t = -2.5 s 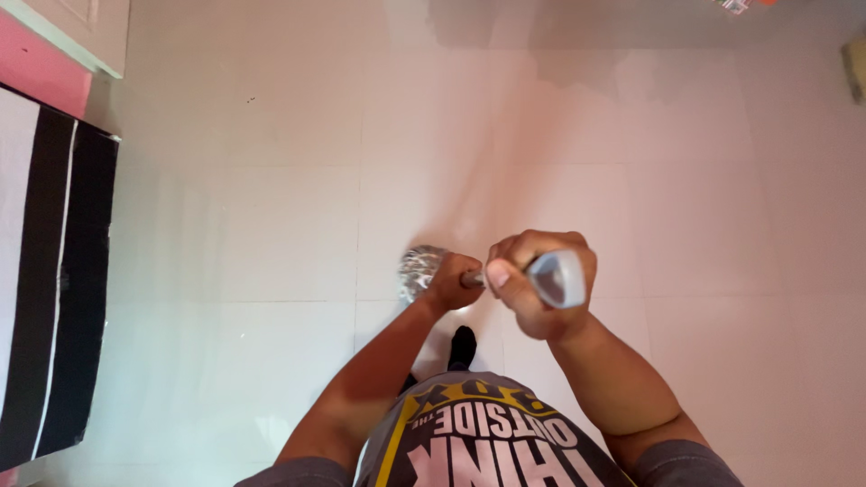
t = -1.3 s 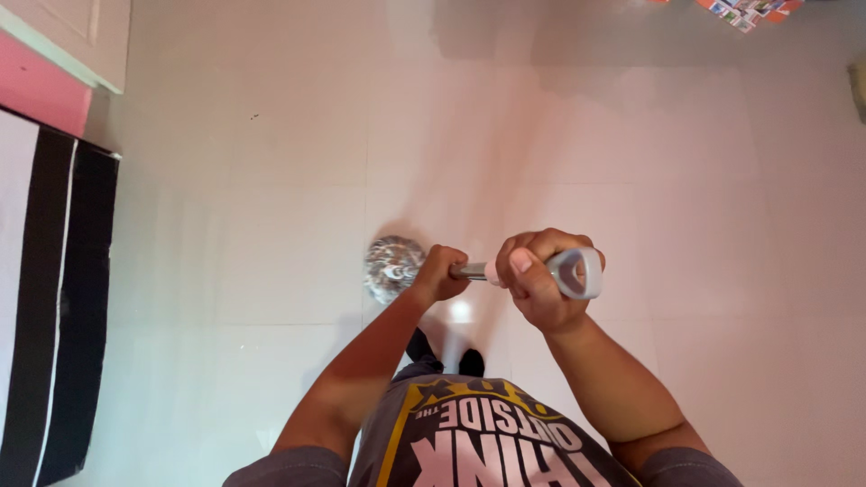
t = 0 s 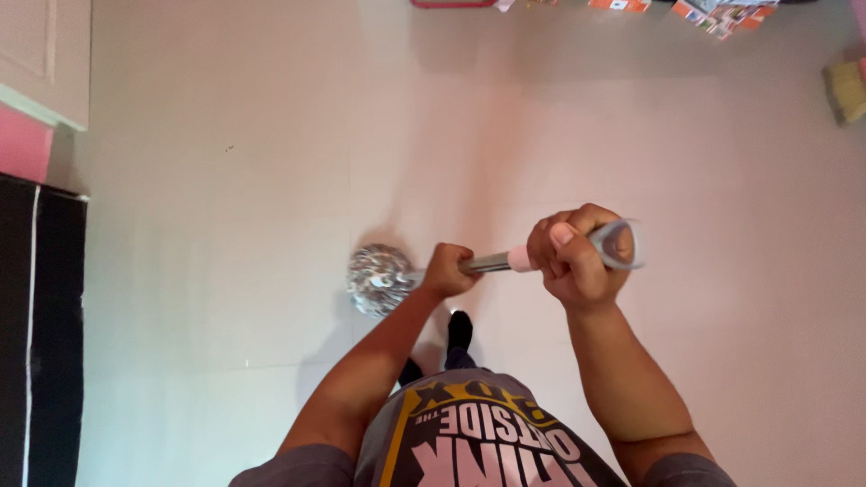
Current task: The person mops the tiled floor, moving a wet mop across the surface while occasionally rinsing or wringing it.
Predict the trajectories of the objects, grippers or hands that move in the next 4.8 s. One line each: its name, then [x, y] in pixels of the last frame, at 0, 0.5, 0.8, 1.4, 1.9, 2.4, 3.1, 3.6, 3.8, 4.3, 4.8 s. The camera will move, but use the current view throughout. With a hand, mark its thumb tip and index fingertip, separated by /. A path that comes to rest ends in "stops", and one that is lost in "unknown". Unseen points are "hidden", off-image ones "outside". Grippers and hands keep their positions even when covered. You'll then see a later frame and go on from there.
spin mop with metal handle: [476, 265] [498, 232] [476, 224] [520, 192] [469, 160] [470, 124] [447, 92] [466, 56] [445, 57] [499, 25] [436, 7]
left hand: [482, 270]/[468, 269] [518, 244]/[514, 239] [470, 233]/[463, 236] [533, 208]/[527, 206] [471, 189]/[461, 188] [491, 155]/[479, 157] [459, 132]/[451, 132] [479, 108]/[471, 108] [450, 105]/[442, 105] [508, 86]/[499, 85] [448, 66]/[439, 67]
right hand: [561, 226]/[581, 253] [490, 196]/[517, 217] [541, 171]/[557, 198] [534, 133]/[557, 158] [532, 84]/[549, 112] [479, 34]/[491, 64] outside/[523, 1] outside outside outside outside

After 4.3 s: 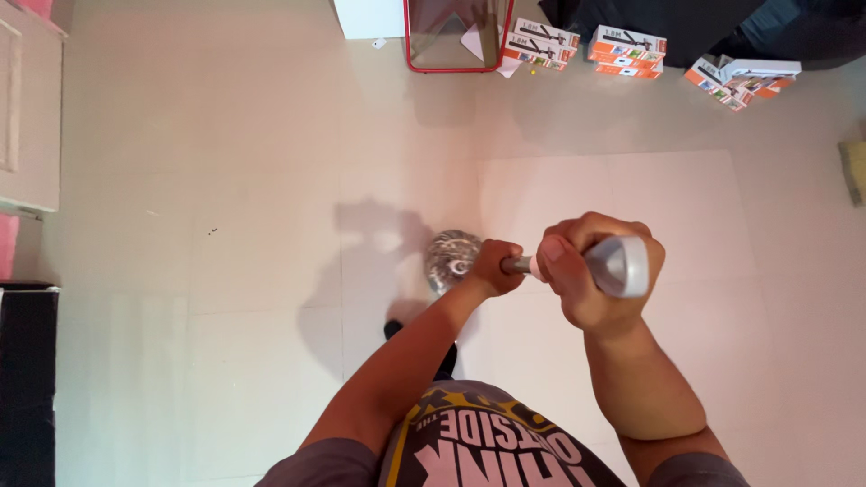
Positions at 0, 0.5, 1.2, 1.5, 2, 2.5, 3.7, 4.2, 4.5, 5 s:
spin mop with metal handle: [513, 265] [439, 229] [440, 194] [410, 177] [473, 135] [437, 118] [435, 32] [413, 13] outside outside
left hand: [518, 268]/[508, 267] [451, 240]/[441, 240] [477, 218]/[468, 216] [426, 197]/[416, 197] [501, 167]/[489, 167] [435, 152]/[426, 153] [452, 86]/[443, 86] [429, 74]/[421, 72] [433, 57]/[424, 55] [448, 29]/[440, 23]
right hand: [554, 238]/[575, 274] [501, 180]/[520, 209] [415, 133]/[431, 149] [455, 101]/[476, 127] [438, 63]/[456, 77] [510, 29]/[526, 50] outside outside outside outside

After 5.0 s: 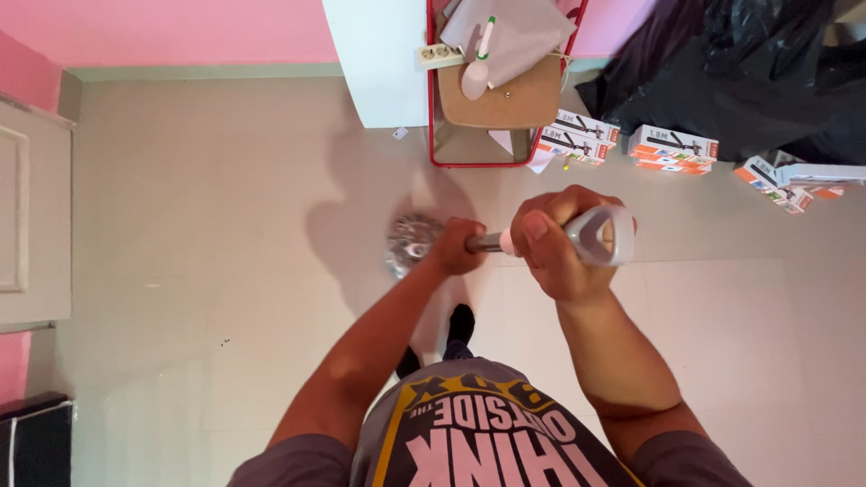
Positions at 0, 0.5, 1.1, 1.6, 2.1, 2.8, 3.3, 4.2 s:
spin mop with metal handle: [480, 243] [523, 223] [426, 169] [455, 140] [392, 99] [399, 80] [424, 80] [380, 60]
left hand: [484, 247]/[475, 243] [525, 225]/[513, 229] [432, 187]/[426, 182] [482, 167]/[473, 166] [419, 133]/[417, 129] [421, 121]/[418, 118] [446, 124]/[440, 114] [425, 121]/[422, 115]
right hand: [539, 216]/[555, 243] [589, 191]/[612, 218] [459, 118]/[483, 145] [439, 53]/[464, 80] [381, 7]/[396, 28] outside outside outside

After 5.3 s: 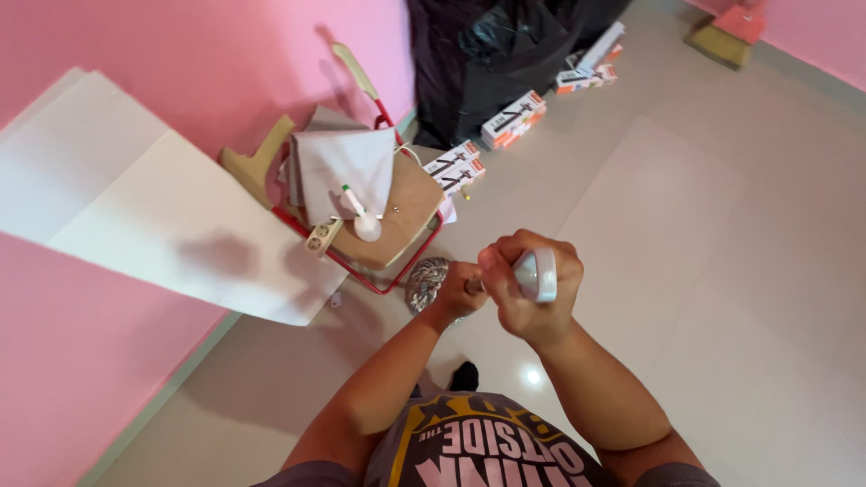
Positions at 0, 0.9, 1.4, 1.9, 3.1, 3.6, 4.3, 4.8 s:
spin mop with metal handle: [474, 285] [427, 278] [381, 369] [387, 388] outside outside [520, 475] [549, 486]
left hand: [489, 288]/[481, 291] [451, 301]/[452, 303] [407, 388]/[404, 385] [403, 408]/[404, 397] outside [466, 480]/[473, 466] [502, 452]/[509, 439] outside
right hand: [489, 248]/[501, 273] [421, 246]/[412, 278] [363, 363]/[342, 388] [372, 409]/[338, 422] outside outside outside outside

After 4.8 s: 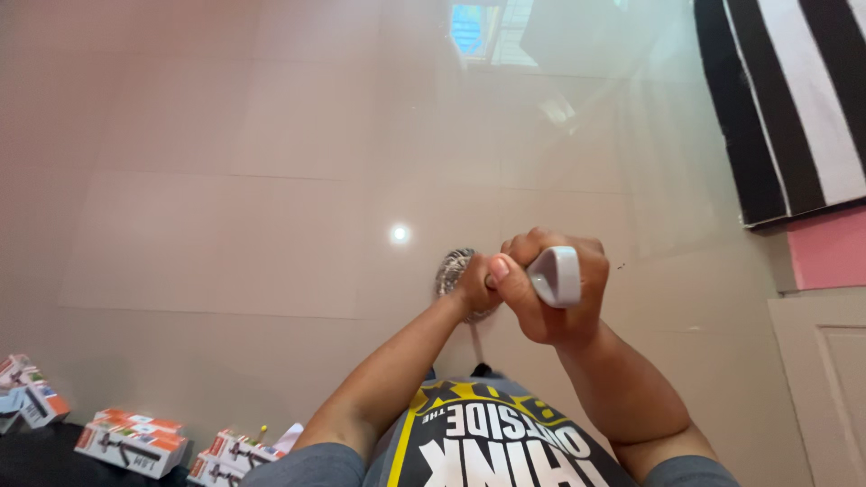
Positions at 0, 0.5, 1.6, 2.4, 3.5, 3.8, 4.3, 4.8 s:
spin mop with metal handle: [491, 281] [451, 245] [469, 196] [466, 157] [435, 112] [444, 89] [493, 58] [490, 42]
left hand: [514, 284]/[510, 277] [456, 254]/[443, 254] [470, 216]/[457, 217] [485, 184]/[479, 183] [450, 154]/[446, 151] [455, 136]/[438, 138] [508, 92]/[507, 95] [488, 94]/[475, 96]
right hand: [503, 255]/[526, 279] [507, 200]/[524, 230] [522, 122]/[536, 154] [473, 66]/[496, 91] [449, 6]/[464, 32] outside/[495, 2] outside outside

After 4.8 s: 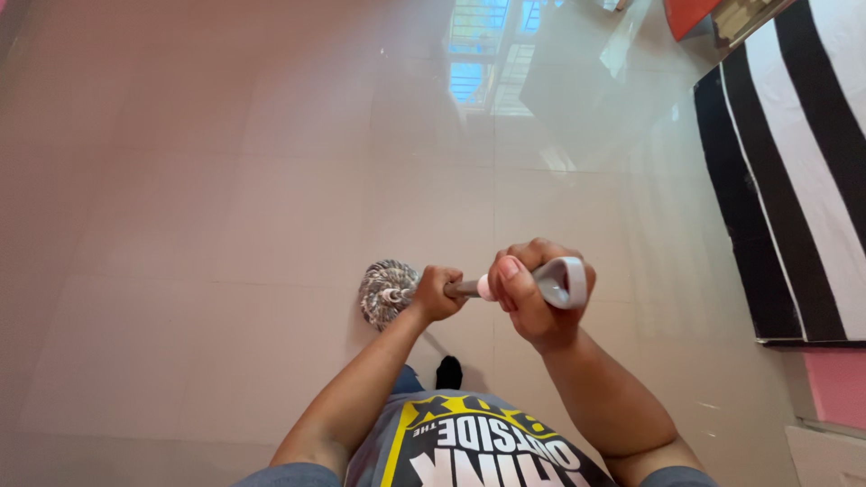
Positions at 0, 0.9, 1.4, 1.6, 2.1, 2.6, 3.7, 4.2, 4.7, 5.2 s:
spin mop with metal handle: [460, 289] [419, 221] [429, 199] [413, 193] [444, 149] [464, 126] [457, 60] [448, 37] [432, 19] outside
left hand: [466, 290]/[452, 291] [427, 237]/[418, 238] [469, 225]/[462, 226] [443, 222]/[437, 222] [460, 185]/[450, 187] [488, 165]/[484, 166] [477, 112]/[472, 113] [461, 99]/[452, 98] [459, 80]/[457, 83] [464, 64]/[451, 65]
right hand: [510, 259]/[524, 289] [459, 161]/[474, 187] [382, 134]/[398, 152] [384, 124]/[398, 145] [460, 53]/[474, 82] [459, 28]/[475, 46] outside outside outside outside

